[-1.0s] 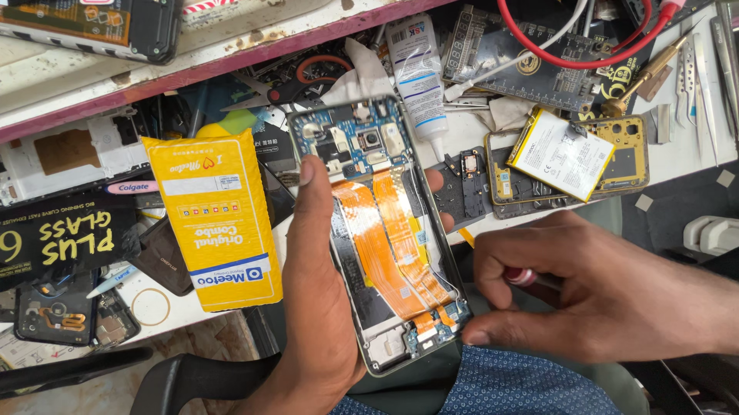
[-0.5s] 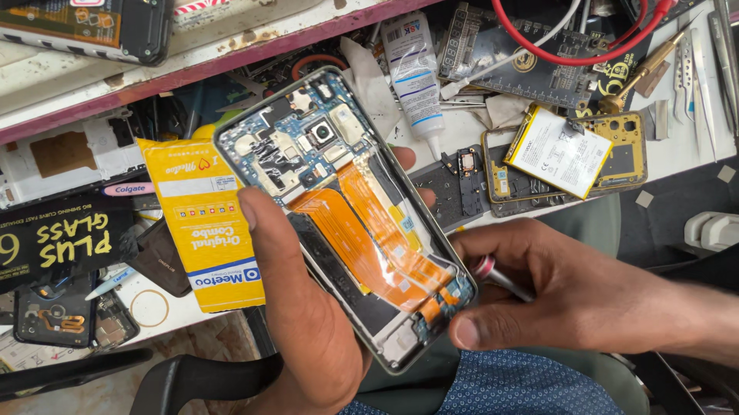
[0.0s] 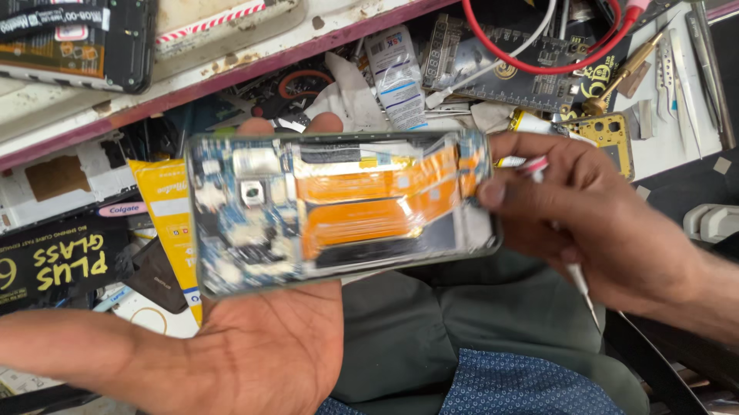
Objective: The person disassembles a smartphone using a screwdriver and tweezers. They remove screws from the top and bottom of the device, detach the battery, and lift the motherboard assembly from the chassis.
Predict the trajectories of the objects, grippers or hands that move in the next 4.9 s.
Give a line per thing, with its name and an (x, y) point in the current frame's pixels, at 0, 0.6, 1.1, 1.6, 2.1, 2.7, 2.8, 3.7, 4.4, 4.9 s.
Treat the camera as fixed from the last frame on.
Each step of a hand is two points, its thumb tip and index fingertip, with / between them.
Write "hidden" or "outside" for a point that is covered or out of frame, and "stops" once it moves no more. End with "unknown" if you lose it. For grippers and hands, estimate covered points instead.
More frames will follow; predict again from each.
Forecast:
opened green smartphone with orange flex cables: (344, 210) (485, 303) (481, 307) (480, 298) (482, 295) (486, 288) (487, 290) (482, 290) (483, 288) (471, 291)
precision screwdriver with red cap: (563, 240) (564, 205) (561, 226) (556, 223) (553, 215) (545, 203) (543, 203) (558, 222) (562, 216) hidden
left hand: (69, 340)/(224, 134) (468, 267)/(458, 229) (453, 257)/(453, 255) (455, 259)/(459, 246) (450, 258)/(461, 255) (433, 253)/(454, 253) (438, 255)/(456, 254) (434, 243)/(414, 212) (436, 244)/(421, 210) (429, 241)/(415, 206)
right hand: (497, 197)/(485, 169) (496, 218)/(488, 195) (490, 253)/(477, 227) (489, 253)/(478, 233) (497, 234)/(494, 235) (494, 242)/(490, 240) (493, 239)/(491, 240) (489, 233)/(467, 183) (489, 235)/(483, 206) (479, 234)/(474, 205)

